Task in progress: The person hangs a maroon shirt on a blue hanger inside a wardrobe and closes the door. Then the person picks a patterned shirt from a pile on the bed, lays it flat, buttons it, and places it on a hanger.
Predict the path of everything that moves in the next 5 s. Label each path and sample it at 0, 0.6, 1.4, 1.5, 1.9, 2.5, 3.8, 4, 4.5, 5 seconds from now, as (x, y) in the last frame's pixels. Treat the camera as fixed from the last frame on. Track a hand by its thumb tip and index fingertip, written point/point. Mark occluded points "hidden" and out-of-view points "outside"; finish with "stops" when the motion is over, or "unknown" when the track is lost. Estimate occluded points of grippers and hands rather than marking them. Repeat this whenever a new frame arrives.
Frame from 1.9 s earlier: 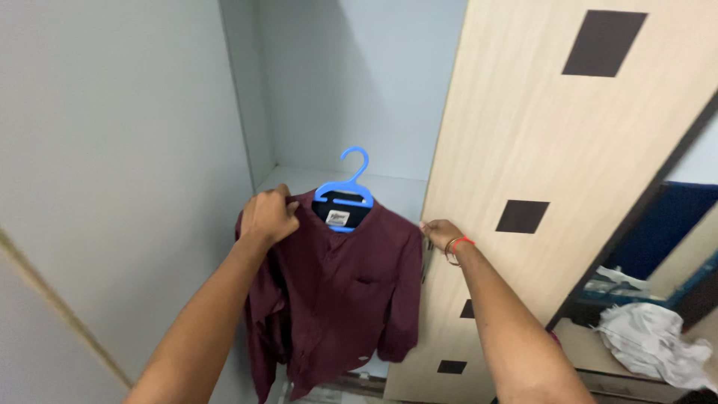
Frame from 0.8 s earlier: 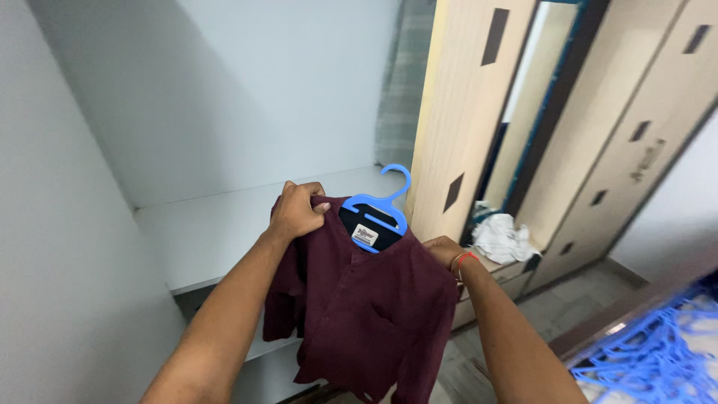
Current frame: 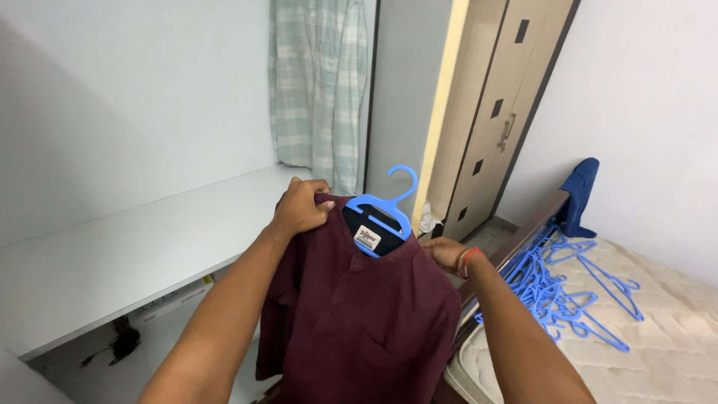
maroon shirt on blue hanger: (359, 320) (373, 321) (364, 317) (366, 316) (364, 314) (348, 290) (255, 205) (250, 201) (239, 184) (210, 165)
wooden wardrobe door with dark squares: (413, 146) (429, 161) (438, 156) (442, 157) (444, 155) (444, 155) (444, 155) (444, 155) (444, 155) hidden
left hand: (330, 206)/(326, 200) (337, 215)/(333, 210) (334, 217)/(331, 211) (333, 217)/(329, 213) (332, 214)/(327, 211) (298, 193)/(290, 191) (167, 126)/(155, 138) (167, 119)/(154, 130) (150, 108)/(133, 121) (107, 86)/(96, 98)
right hand: (417, 253)/(408, 257) (455, 224)/(443, 240) (460, 212)/(463, 201) (464, 212)/(466, 202) (460, 277)/(466, 292) (398, 212)/(394, 218) (296, 126)/(293, 128) (289, 121)/(286, 121) (263, 103)/(264, 100) (225, 83)/(231, 82)

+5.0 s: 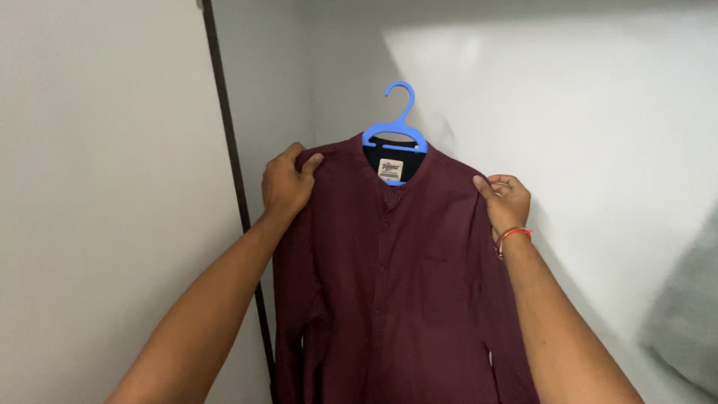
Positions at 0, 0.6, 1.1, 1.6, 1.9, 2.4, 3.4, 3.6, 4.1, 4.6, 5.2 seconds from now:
maroon shirt on blue hanger: (387, 281) (367, 179) (348, 145) (342, 126) (345, 128) (344, 114) (364, 121) (361, 121) (356, 106) stops
left hand: (321, 157)/(308, 168) (288, 71)/(278, 80) (279, 23)/(263, 33) (274, 28)/(251, 19) (272, 48)/(254, 27) (266, 57)/(253, 27) (297, 87)/(279, 66) (302, 96)/(284, 69) (315, 144)/(296, 111) (347, 177)/(335, 152) (367, 172)/(355, 150)
right hand: (475, 181)/(488, 181) (403, 129)/(411, 118) (384, 76)/(389, 79) (352, 53)/(365, 57) (339, 67)/(350, 73) (346, 54)/(356, 58) (334, 95)/(345, 72) (330, 87)/(344, 74) (337, 95)/(342, 93) (341, 118)/(340, 122) (362, 138)/(361, 141)

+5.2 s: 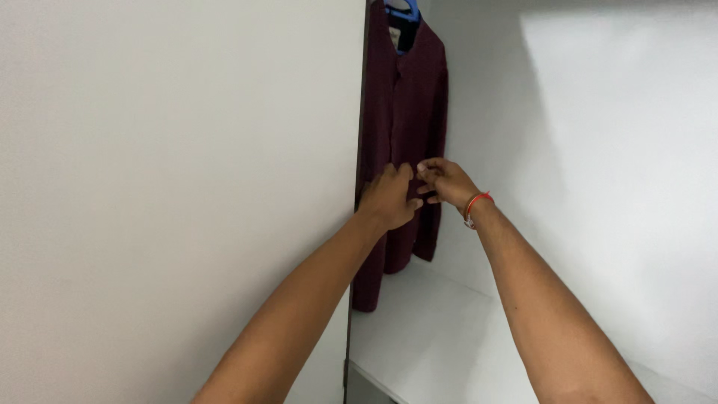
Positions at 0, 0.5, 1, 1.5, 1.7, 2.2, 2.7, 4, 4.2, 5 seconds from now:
left hand: (418, 206)/(408, 177) (433, 223)/(423, 191) (490, 243)/(477, 210) (540, 275)/(524, 235) (553, 323)/(540, 273) outside/(575, 363) outside unknown
right hand: (419, 164)/(419, 165) (453, 210)/(459, 201) (536, 251)/(542, 242) (594, 291)/(604, 283) (613, 339)/(625, 328) outside outside unknown

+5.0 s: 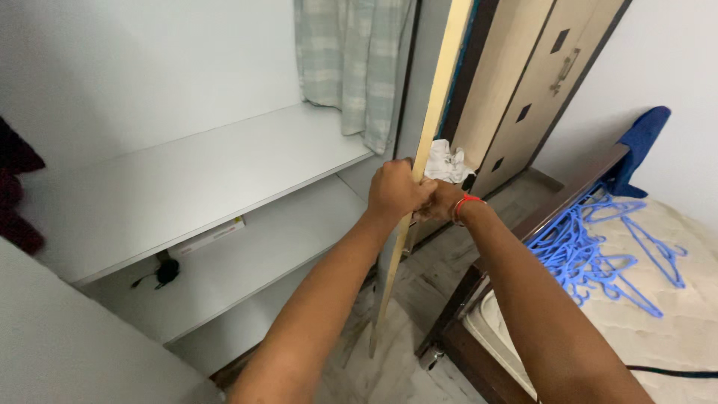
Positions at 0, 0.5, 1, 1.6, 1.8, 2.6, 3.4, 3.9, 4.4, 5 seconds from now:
wooden wardrobe door with dark squares: (415, 151) (365, 152) (352, 153) (357, 130) (370, 121) (413, 92) (497, 143) stops
plain wooden wardrobe door: (73, 342) (73, 342) (73, 342) (73, 342) (73, 342) (73, 342) (73, 342) (73, 342) outside outside
left hand: (432, 181)/(414, 176) (373, 168)/(360, 162) (351, 160)/(341, 158) (315, 143)/(297, 144) (310, 141)/(291, 142) (309, 149)/(290, 155) (204, 253)/(178, 246) (151, 347)/(121, 361) outside outside
right hand: (417, 216)/(416, 196) (371, 206)/(370, 201) (354, 200)/(353, 197) (315, 187)/(317, 185) (310, 186)/(311, 183) (310, 189)/(321, 195) (215, 258)/(227, 256) (127, 347)/(137, 340) outside outside

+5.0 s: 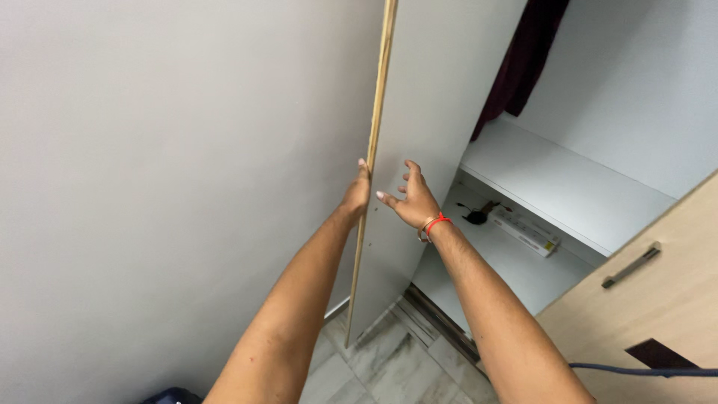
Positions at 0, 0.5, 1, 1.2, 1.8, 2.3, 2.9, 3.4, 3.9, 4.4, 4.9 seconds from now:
plain wooden wardrobe door: (421, 135) (421, 151) (452, 173) (455, 172) (485, 171) (527, 174) (543, 184) (556, 196) (551, 187) stops
left hand: (362, 162)/(369, 169) (378, 179)/(384, 194) (424, 232)/(422, 225) (432, 240)/(431, 228) (475, 252)/(482, 249) (519, 269)/(527, 270) (550, 296)/(560, 289) (567, 316)/(581, 300) (584, 308)/(594, 297) outside outside
right hand: (377, 194)/(409, 158) (381, 193)/(424, 149) (438, 197)/(459, 171) (451, 196)/(468, 177) (518, 210)/(535, 195) (597, 229)/(635, 221) (654, 284)/(663, 268) (685, 338)/(697, 323) (671, 331)/(684, 315) outside outside

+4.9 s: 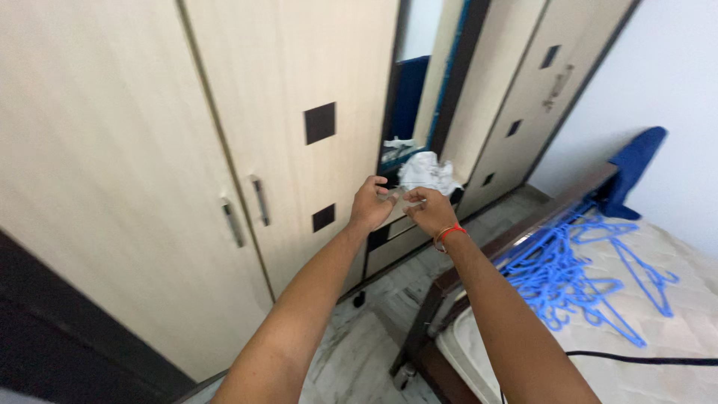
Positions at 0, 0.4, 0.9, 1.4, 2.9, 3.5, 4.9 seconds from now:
left hand: (397, 197)/(383, 181) (479, 212)/(466, 194) (598, 250)/(585, 228) (709, 300)/(697, 275) outside outside outside
right hand: (406, 211)/(406, 199) (485, 225)/(488, 219) (631, 254)/(616, 258) outside outside outside outside

